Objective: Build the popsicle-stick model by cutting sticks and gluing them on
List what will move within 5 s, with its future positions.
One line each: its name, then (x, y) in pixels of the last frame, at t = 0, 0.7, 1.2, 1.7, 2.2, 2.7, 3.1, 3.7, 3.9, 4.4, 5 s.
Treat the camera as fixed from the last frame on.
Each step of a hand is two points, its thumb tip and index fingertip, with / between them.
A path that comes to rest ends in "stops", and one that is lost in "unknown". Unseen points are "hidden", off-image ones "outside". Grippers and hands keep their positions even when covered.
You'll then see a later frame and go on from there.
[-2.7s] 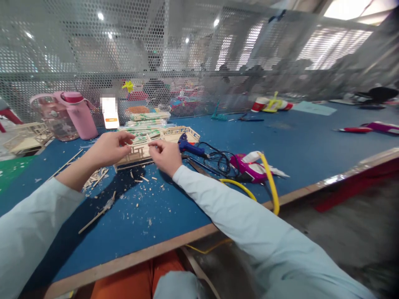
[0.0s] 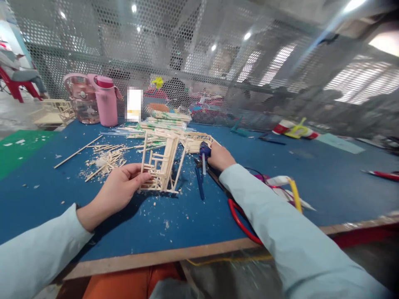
wooden stick model with lattice railing: (162, 164) (170, 163) (168, 163) stops
blue hot glue gun: (205, 151) (253, 193) (214, 178) (204, 174) (200, 173) (200, 173) (201, 174) stops
left hand: (158, 172)/(155, 174) (160, 186)/(161, 182) (150, 177)/(152, 162) (153, 177)/(154, 168) (151, 179)/(154, 169) (152, 180)/(155, 171) stops
right hand: (209, 158)/(207, 150) (239, 203)/(227, 194) (213, 190)/(209, 201) (205, 186)/(201, 196) (203, 186)/(197, 193) (202, 186)/(201, 198) (202, 188)/(198, 195) (204, 188)/(192, 184) (204, 187)/(195, 189) stops

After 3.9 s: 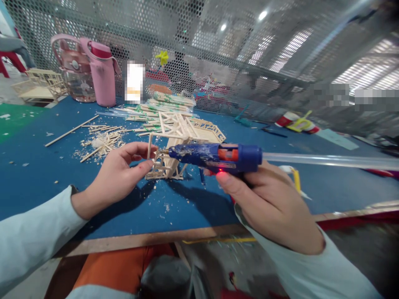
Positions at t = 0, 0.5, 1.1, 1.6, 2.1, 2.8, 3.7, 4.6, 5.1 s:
wooden stick model with lattice railing: (172, 143) (172, 143) (172, 142) (173, 148) (173, 147) (173, 147) (173, 147) (180, 146) (176, 155)
blue hot glue gun: (217, 156) (215, 156) (218, 156) (228, 181) (204, 179) (203, 177) (197, 179) (231, 173) (228, 177)
left hand: (156, 163)/(157, 153) (157, 162)/(158, 154) (157, 162)/(157, 152) (142, 141)/(150, 145) (153, 149)/(153, 149) (153, 149)/(152, 149) (153, 149)/(152, 149) (152, 155)/(150, 162) (149, 149)/(147, 154)
right hand: (214, 171)/(202, 174) (214, 172)/(203, 176) (215, 171)/(204, 173) (217, 195)/(208, 174) (204, 192)/(195, 173) (204, 191)/(195, 171) (198, 192)/(191, 170) (222, 188)/(209, 171) (219, 191)/(215, 173)

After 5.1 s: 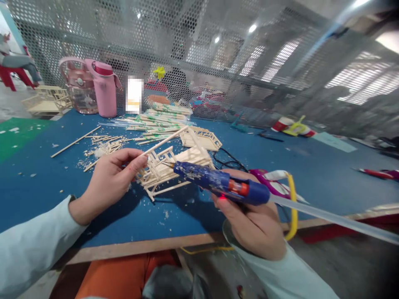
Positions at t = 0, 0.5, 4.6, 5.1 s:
wooden stick model with lattice railing: (173, 163) (169, 163) (160, 153) (164, 154)
blue hot glue gun: (221, 183) (254, 169) (232, 226) (315, 259)
left hand: (148, 158)/(146, 162) (155, 164)/(149, 159) (100, 176)/(123, 170) (120, 181)/(150, 183)
right hand: (214, 196)/(209, 179) (247, 186)/(228, 177) (231, 239)/(226, 211) (282, 256)/(268, 225)

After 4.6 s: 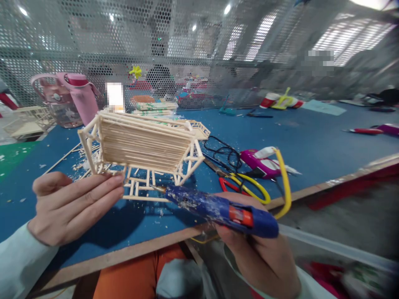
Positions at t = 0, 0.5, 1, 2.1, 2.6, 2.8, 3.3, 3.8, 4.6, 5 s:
blue hot glue gun: (218, 211) (293, 228) (201, 125) (200, 146) stops
left hand: (86, 188)/(106, 178) (106, 189)/(132, 186) (129, 140)/(128, 133) (121, 146)/(122, 144) (101, 139)/(107, 135) (106, 141)/(112, 138) (118, 146)/(120, 148) (124, 152)/(122, 143) (104, 135)/(108, 134) (107, 135)/(112, 136)
right hand: (217, 224)/(209, 198) (260, 231)/(245, 204) (201, 131)/(198, 126) (166, 136)/(160, 134) (170, 127)/(176, 139) (170, 130)/(172, 140) (172, 146)/(166, 131) (166, 150)/(160, 136) unknown

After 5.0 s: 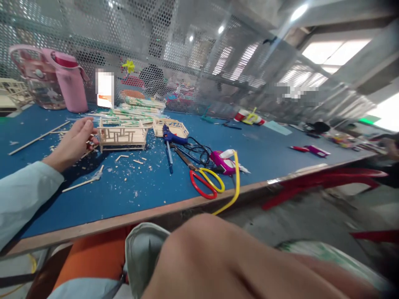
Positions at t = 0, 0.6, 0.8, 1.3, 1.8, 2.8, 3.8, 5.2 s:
left hand: (92, 117)/(96, 120) (104, 130)/(94, 115) (104, 129)/(104, 125) (100, 128)/(103, 126) (101, 127)/(101, 123) (83, 126)/(95, 127) (97, 128)/(101, 121) (98, 126)/(102, 125)

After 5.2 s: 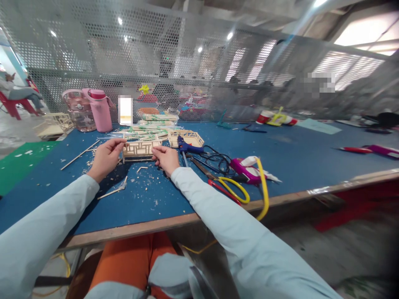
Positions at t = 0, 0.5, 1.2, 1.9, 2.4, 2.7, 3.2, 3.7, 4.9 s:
left hand: (124, 143)/(126, 142) (124, 143)/(126, 142) (128, 153)/(125, 142) (127, 147)/(127, 142) (127, 149)/(127, 144) (127, 149)/(128, 144) (123, 151)/(126, 143) (126, 148)/(125, 147) (120, 146)/(121, 138)
right hand: (152, 149)/(150, 148) (151, 150)/(149, 149) (151, 166)/(150, 166) (151, 150)/(149, 150) (152, 150)/(150, 152) (152, 152)/(151, 153) (162, 158)/(157, 156) (159, 153)/(159, 148) (155, 163)/(155, 165)

